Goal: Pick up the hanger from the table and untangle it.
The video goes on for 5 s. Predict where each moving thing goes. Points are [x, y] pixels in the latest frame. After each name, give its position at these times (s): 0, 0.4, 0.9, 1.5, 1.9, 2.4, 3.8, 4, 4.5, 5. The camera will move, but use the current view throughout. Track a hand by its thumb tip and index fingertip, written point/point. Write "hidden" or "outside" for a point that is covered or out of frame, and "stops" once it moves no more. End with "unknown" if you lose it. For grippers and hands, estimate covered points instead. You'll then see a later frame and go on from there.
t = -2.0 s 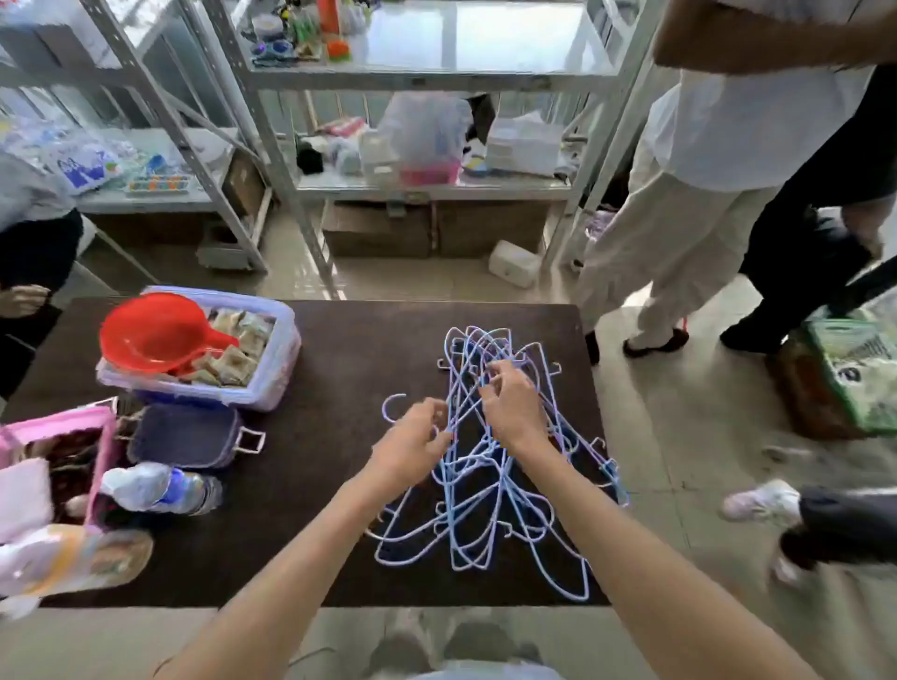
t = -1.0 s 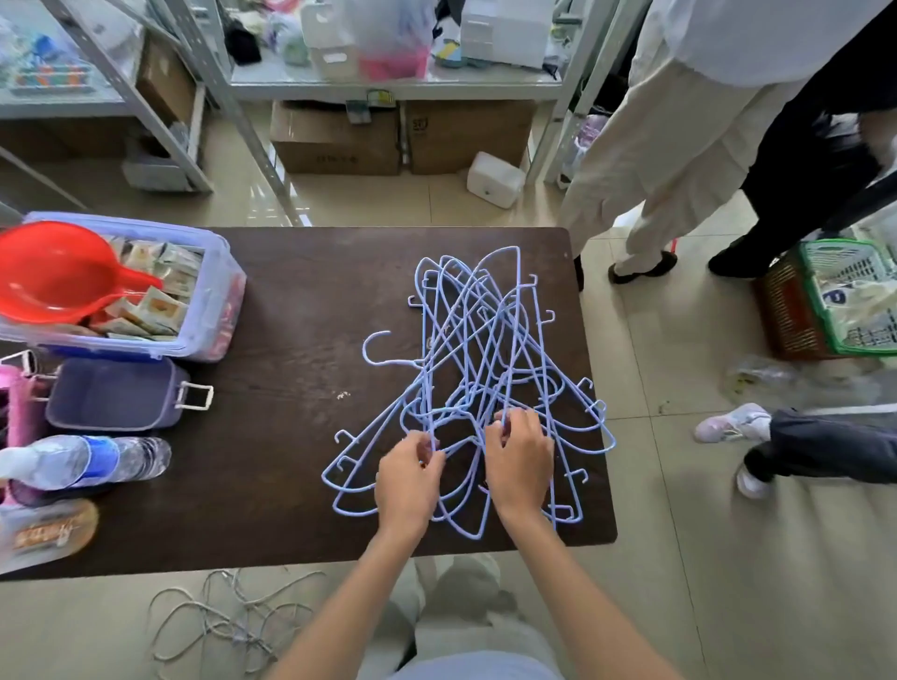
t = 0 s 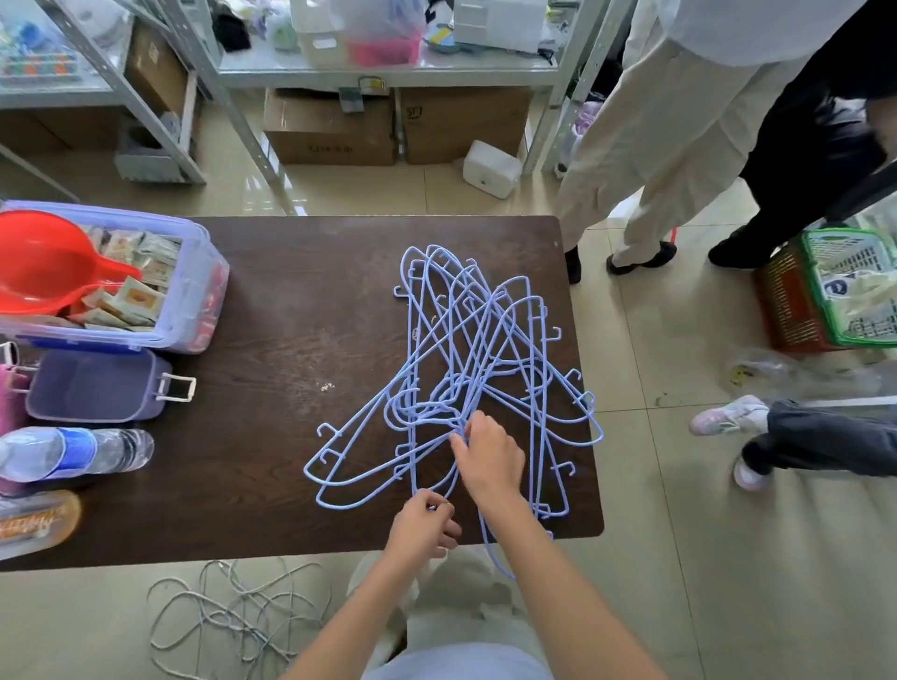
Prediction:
bunch of light blue hangers: [493, 418] [491, 421] [509, 407] [470, 415] [436, 426] [361, 416] [269, 429] [271, 425] [286, 413] [301, 418]
left hand: [445, 510]/[449, 512] [423, 492]/[433, 500] [402, 422]/[398, 405] [425, 387]/[427, 384] [379, 369]/[402, 357] [352, 360]/[329, 311] [273, 399]/[275, 391] [259, 385]/[265, 383] [236, 377]/[243, 370] [251, 413]/[265, 399]
right hand: [452, 429]/[468, 433] [462, 419]/[470, 422] [511, 402]/[522, 408] [471, 407]/[478, 409] [422, 407]/[439, 415] [353, 394]/[363, 403] [284, 405]/[289, 421] [286, 398]/[292, 413] [296, 385]/[296, 402] [329, 377]/[331, 394]

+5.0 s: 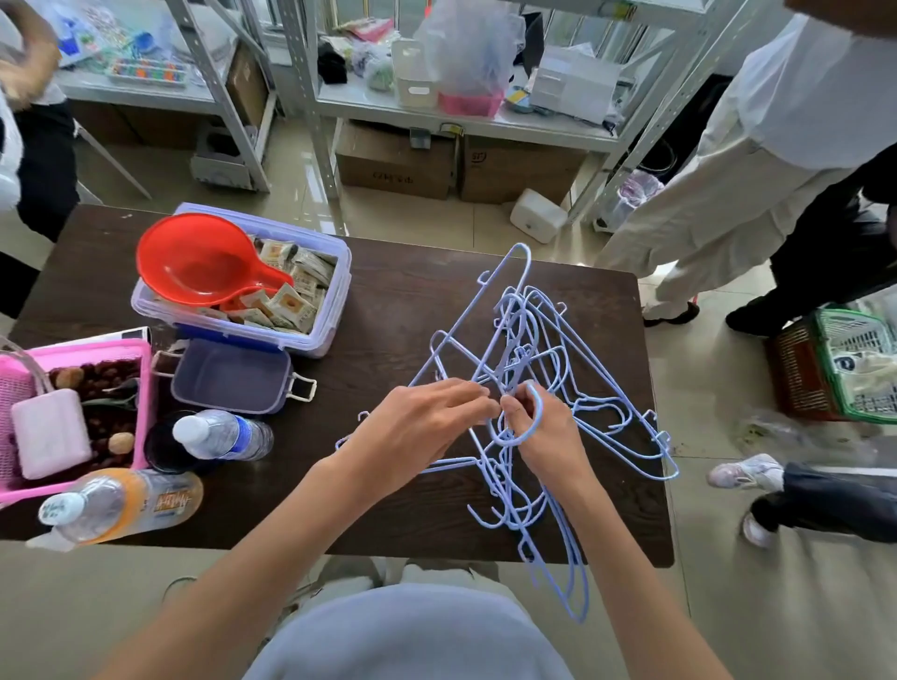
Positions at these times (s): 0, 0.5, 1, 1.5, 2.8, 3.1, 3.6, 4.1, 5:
bunch of light blue hangers: [512, 428] [502, 426] [494, 425] [481, 410] [425, 444] [406, 441] [392, 430] [412, 440] [374, 437]
left hand: [479, 419]/[499, 409] [387, 351]/[402, 354] [378, 378]/[391, 378] [428, 348]/[437, 335] [364, 405]/[363, 400] [348, 368]/[395, 388] [362, 378]/[364, 400] [362, 417]/[391, 435] [341, 450]/[324, 450]
right hand: [504, 395]/[505, 410] [536, 392]/[534, 406] [514, 391]/[516, 396] [498, 377]/[500, 379] [409, 386]/[404, 392] [406, 377]/[401, 385] [467, 379]/[440, 410] [480, 416]/[468, 423] [434, 430]/[423, 438]

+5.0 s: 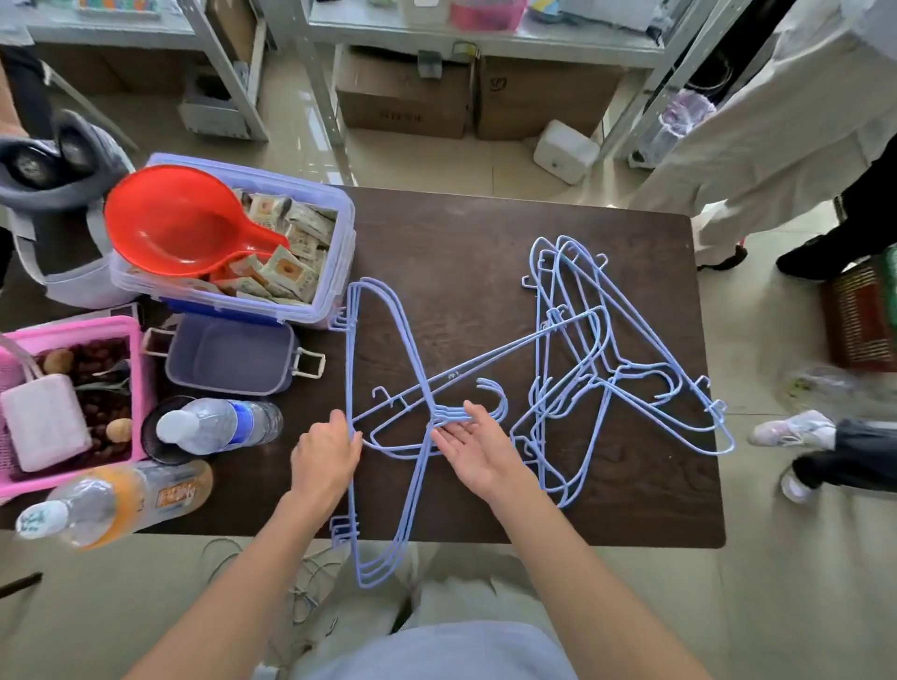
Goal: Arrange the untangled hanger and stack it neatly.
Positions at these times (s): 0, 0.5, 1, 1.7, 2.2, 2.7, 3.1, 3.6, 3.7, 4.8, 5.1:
bunch of light blue hangers: [390, 425] [396, 427] [383, 436] [400, 415] [400, 415] [400, 415] [400, 415] [405, 403] [404, 404] [410, 406] [412, 404]
pair of light blue hangers: [491, 393] [506, 404] [584, 375] [624, 281] [494, 296] [332, 452] [403, 411] [405, 400] hidden hidden hidden
left hand: [356, 432]/[338, 432] [353, 429]/[346, 427] [345, 433]/[341, 415] [368, 425]/[349, 389] [336, 382]/[338, 389] [345, 357]/[363, 360] [367, 429]/[354, 427] [375, 404]/[360, 411] [376, 406]/[359, 407] [378, 402]/[359, 412] [391, 400]/[358, 392]
right hand: [459, 409]/[446, 417] [513, 467]/[542, 452] [626, 414]/[646, 426] [709, 346]/[708, 365] [585, 354]/[582, 356] [518, 385]/[493, 352] [493, 408]/[487, 412] [467, 407]/[471, 408] [458, 409]/[464, 398] [464, 401]/[461, 369] [522, 382]/[540, 353]

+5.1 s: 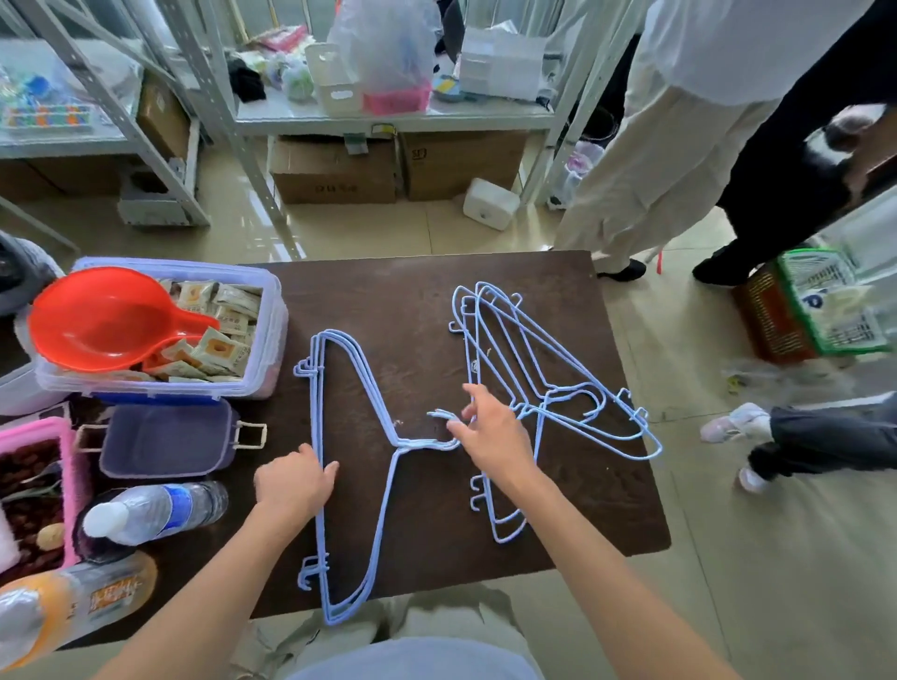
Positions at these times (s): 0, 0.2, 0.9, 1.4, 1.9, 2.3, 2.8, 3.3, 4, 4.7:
pair of light blue hangers: [554, 376] [562, 376] [566, 380] [555, 368] [396, 344] [425, 373] [346, 469] [351, 460] hidden hidden
left hand: [333, 457]/[301, 455] [348, 447]/[321, 445] [428, 540]/[417, 551] [402, 532]/[406, 555] [251, 384]/[297, 385] [189, 443]/[264, 456] [302, 414]/[317, 422] [310, 469]/[302, 453] [318, 490]/[309, 467] [317, 518]/[302, 473]
right hand: [451, 420]/[465, 390] [515, 418]/[523, 432] [517, 418]/[520, 430] [505, 408]/[503, 424] [457, 423]/[475, 433] [438, 379]/[437, 383] [448, 423]/[455, 415] [426, 450]/[427, 447] [421, 438]/[408, 421] [420, 453]/[408, 446]

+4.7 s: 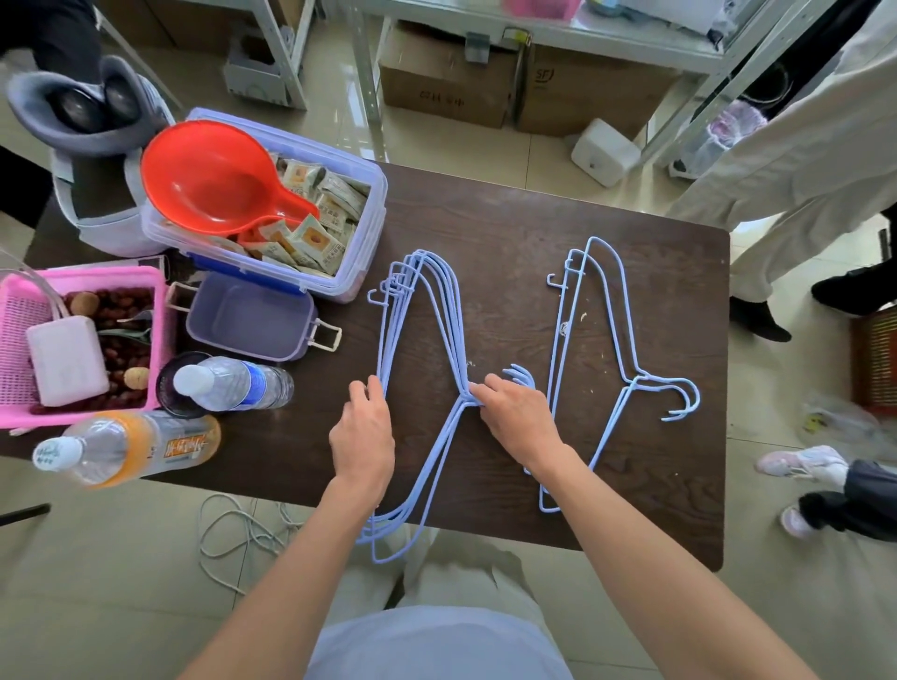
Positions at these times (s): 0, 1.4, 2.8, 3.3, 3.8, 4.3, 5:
pair of light blue hangers: [594, 374] [594, 374] [587, 379] [572, 397] [570, 410] [627, 405] [519, 374]
left hand: [374, 435]/[369, 388] [381, 401]/[375, 403] [399, 424]/[373, 430] [460, 472]/[472, 489] [507, 468]/[513, 487] [510, 476]/[527, 494] [492, 416]/[491, 402]
right hand: [489, 403]/[477, 393] [446, 361]/[467, 374] [659, 397]/[658, 378] [635, 416]/[640, 404] [622, 438]/[631, 430] [698, 436]/[679, 465] [590, 396]/[602, 399]

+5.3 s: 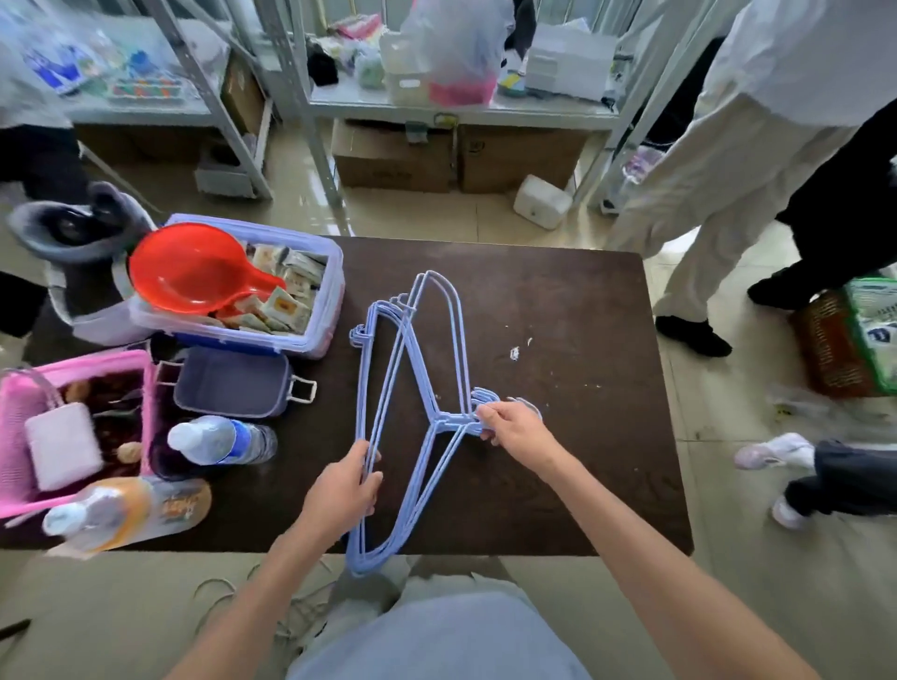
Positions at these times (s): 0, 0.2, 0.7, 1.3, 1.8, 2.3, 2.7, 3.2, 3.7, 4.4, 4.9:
bunch of light blue hangers: [395, 428] [394, 428] [400, 430] [399, 428] [400, 430] [402, 431] [404, 437] [400, 473] [396, 484] [397, 477] [428, 477]
pair of light blue hangers: [425, 414] [396, 412] hidden hidden hidden hidden hidden hidden hidden hidden hidden
left hand: [376, 475]/[378, 469] [356, 471]/[349, 473] [362, 460]/[358, 469] [365, 462]/[347, 446] [369, 454]/[356, 464] [355, 451]/[352, 457] [361, 461]/[357, 460] [359, 502]/[351, 506] [363, 508]/[361, 519] [353, 448]/[351, 490] [390, 439]/[382, 480]
right hand: [482, 408]/[479, 434] [441, 409]/[442, 428] [433, 409]/[436, 412] [430, 410]/[435, 397] [445, 432]/[449, 424] [452, 435]/[449, 430] [463, 443]/[457, 437] [464, 486]/[457, 470] [436, 481]/[437, 461] [438, 441]/[444, 489] [487, 458]/[488, 476]

